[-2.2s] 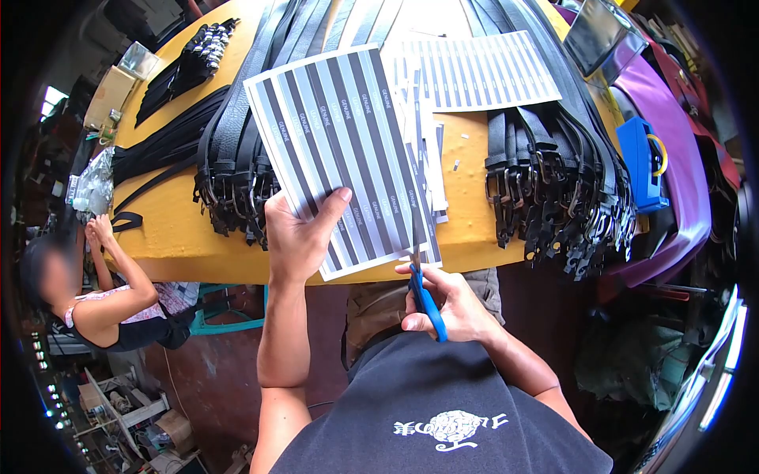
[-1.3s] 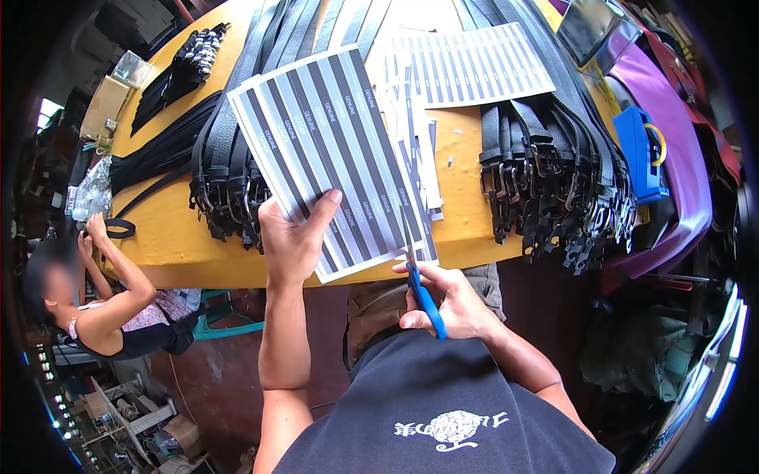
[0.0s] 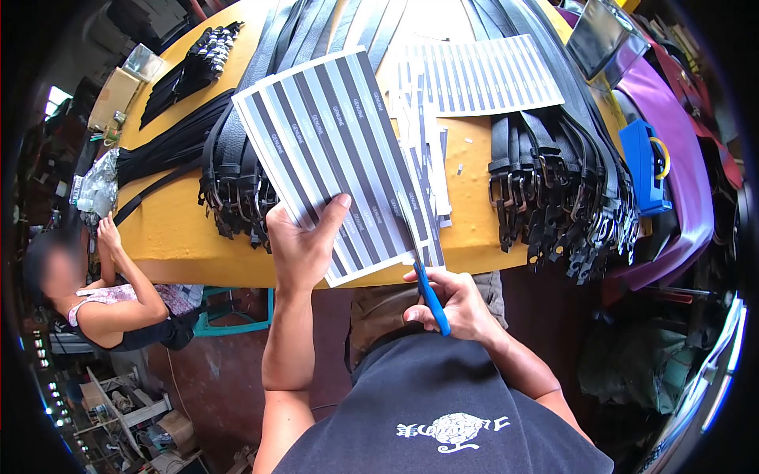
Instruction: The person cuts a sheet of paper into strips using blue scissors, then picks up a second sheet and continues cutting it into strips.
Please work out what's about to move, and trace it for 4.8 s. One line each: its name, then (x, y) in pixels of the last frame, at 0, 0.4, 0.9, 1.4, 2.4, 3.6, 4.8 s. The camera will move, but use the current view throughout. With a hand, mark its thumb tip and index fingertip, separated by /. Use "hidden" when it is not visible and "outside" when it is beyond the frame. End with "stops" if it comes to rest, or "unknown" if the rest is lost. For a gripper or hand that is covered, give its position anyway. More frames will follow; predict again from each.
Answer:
blue-handled scissors: (419, 267) (419, 265) (427, 266) (429, 260) (430, 262) (431, 257) (436, 255)
black and gray striped label sheet: (332, 164) (332, 165) (351, 182) (354, 176) (357, 183) (358, 182) (379, 209)
left hand: (342, 198)/(339, 189) (342, 199)/(339, 190) (363, 215)/(361, 209) (374, 221)/(369, 213) (377, 228)/(373, 214) (380, 228)/(374, 215) (383, 228)/(380, 217)
right hand: (406, 316)/(407, 282) (407, 314)/(407, 281) (407, 310)/(413, 279) (408, 307)/(430, 259) (412, 296)/(413, 266) (410, 290)/(411, 256) (418, 287)/(419, 244)

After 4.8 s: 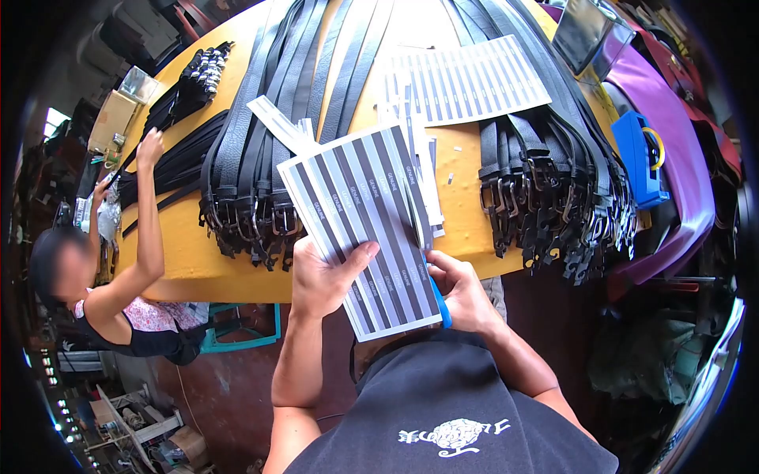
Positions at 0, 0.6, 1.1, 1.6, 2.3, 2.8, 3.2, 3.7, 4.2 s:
blue-handled scissors: (427, 265) (423, 262) (423, 259) (426, 261) (426, 265) (426, 260) (424, 258) (422, 249) (410, 224)
black and gray striped label sheet: (366, 225) (360, 225) (361, 224) (363, 226) (376, 261) (372, 259) (372, 261) (378, 266) (368, 245)
left hand: (371, 243)/(368, 233) (366, 243)/(365, 233) (368, 243)/(368, 231) (347, 209)/(350, 198) (366, 236)/(367, 225) (365, 236)/(366, 224) (367, 237)/(369, 226) (371, 237)/(374, 227) (359, 215)/(362, 205)
right hand: (410, 298)/(410, 256) (407, 297)/(405, 256) (408, 293)/(406, 257) (413, 299)/(411, 261) (406, 298)/(405, 254) (407, 294)/(405, 254) (407, 290)/(406, 255) (404, 281)/(403, 245) (397, 254)/(397, 226)

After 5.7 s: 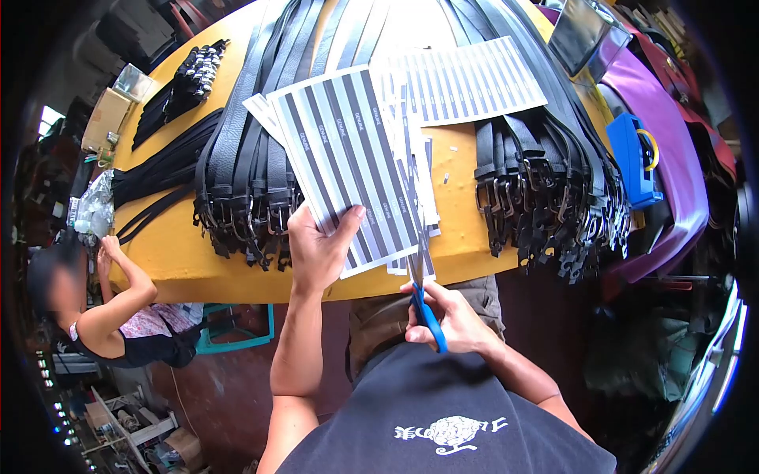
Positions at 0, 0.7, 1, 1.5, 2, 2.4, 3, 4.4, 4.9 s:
blue-handled scissors: (419, 287) (413, 284) (413, 284) (413, 282) (413, 282) (413, 280) (412, 278) (413, 271) (416, 272)
black and gray striped label sheet: (349, 169) (345, 181) (345, 178) (346, 178) (345, 178) (342, 177) (334, 179) (334, 181) (348, 189)
right hand: (405, 340)/(406, 291) (399, 338)/(399, 285) (400, 338)/(400, 284) (400, 338)/(400, 279) (400, 337)/(398, 277) (400, 332)/(399, 278) (400, 326)/(401, 283) (402, 314)/(403, 281) (404, 314)/(421, 276)

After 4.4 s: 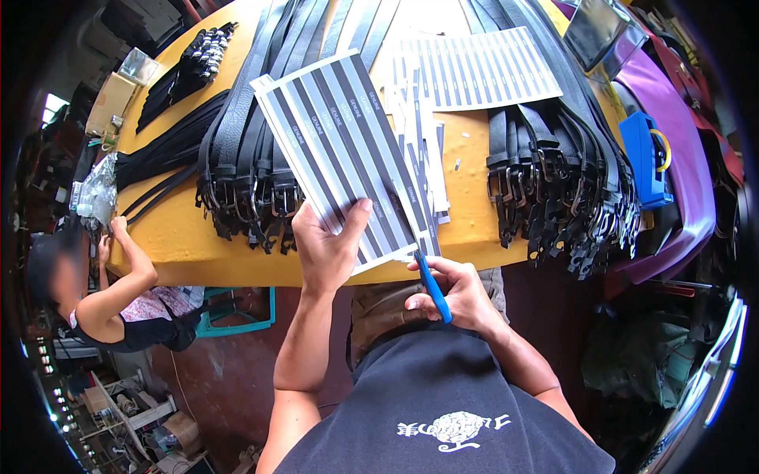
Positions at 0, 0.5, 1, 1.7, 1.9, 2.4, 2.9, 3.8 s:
black and gray striped label sheet: (343, 160) (357, 169) (356, 179) (372, 195) (371, 196) (371, 195) (370, 197) (363, 205)
left hand: (363, 201)/(357, 189) (372, 203)/(351, 174) (372, 209)/(353, 179) (388, 227)/(369, 195) (387, 228)/(368, 196) (388, 227)/(369, 197) (387, 229)/(368, 200) (374, 199)/(373, 191)
right hand: (409, 303)/(410, 268) (410, 302)/(429, 264) (409, 301)/(416, 242) (414, 295)/(416, 243) (413, 295)/(414, 246) (413, 292)/(412, 249) (413, 291)/(412, 251) (417, 301)/(418, 252)

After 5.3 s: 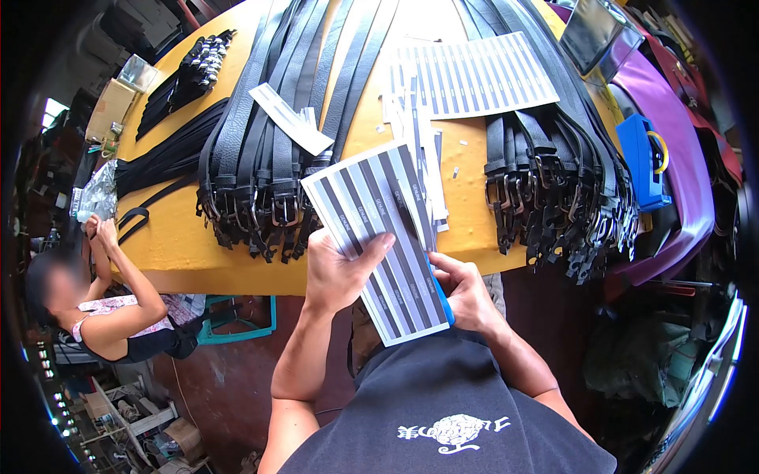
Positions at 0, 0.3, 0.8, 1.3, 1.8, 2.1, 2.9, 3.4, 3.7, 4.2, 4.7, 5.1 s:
blue-handled scissors: (431, 265) (429, 263) (433, 269) (431, 269) (430, 263) (430, 262) (429, 251) (423, 220) (418, 196) (452, 226) (417, 247) (442, 255)
black and gray striped label sheet: (379, 242) (379, 241) (391, 264) (391, 266) (390, 268) (391, 267) (393, 263) (391, 236) (389, 220) (369, 238) (351, 282) (382, 255)
left hand: (387, 236)/(387, 228) (383, 235)/(385, 225) (391, 220)/(391, 210) unknown
right hand: (414, 296)/(413, 258) (416, 297)/(415, 257) (416, 303)/(416, 255) (412, 300)/(411, 253) (413, 297)/(412, 253) (414, 294)/(412, 255) (412, 282)/(412, 243) (407, 249)/(409, 213) (405, 224)/(407, 196) (438, 258)/(439, 228) (408, 285)/(411, 247) (419, 292)/(426, 253)

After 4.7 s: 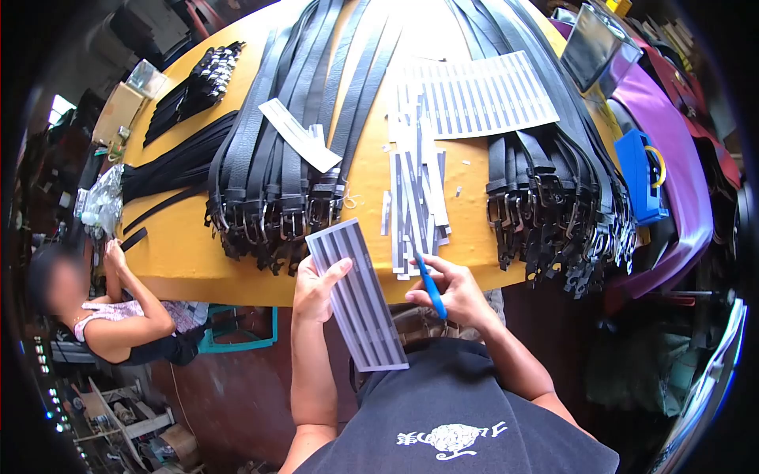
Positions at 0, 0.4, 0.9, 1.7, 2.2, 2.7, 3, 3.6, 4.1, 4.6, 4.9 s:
blue-handled scissors: (421, 263) (445, 271) (437, 288) (423, 292) (421, 290) (429, 287) (428, 285) (426, 283) stops
black and gray striped label sheet: (357, 296) (388, 270) (349, 205) (367, 179) (367, 178) (378, 170) (372, 168) (362, 169) (352, 169) (355, 170) (362, 177)
left hand: (346, 261)/(346, 251) (385, 247)/(385, 238) (369, 241)/(362, 223) (378, 227)/(372, 205) (380, 226)/(372, 203) (391, 221)/(383, 201) (387, 219)/(377, 199) (382, 221)/(369, 198) (376, 225)/(363, 200) (382, 225)/(370, 201) (391, 230)/(381, 209)
right hand: (412, 299)/(415, 263) (422, 306)/(429, 269) (423, 329)/(424, 287) (406, 345)/(409, 292) (406, 344)/(408, 286) (411, 340)/(414, 281) (409, 334)/(412, 280) (409, 330)/(412, 284) (406, 326)/(409, 284) (410, 322)/(411, 280) (410, 321)/(412, 281)

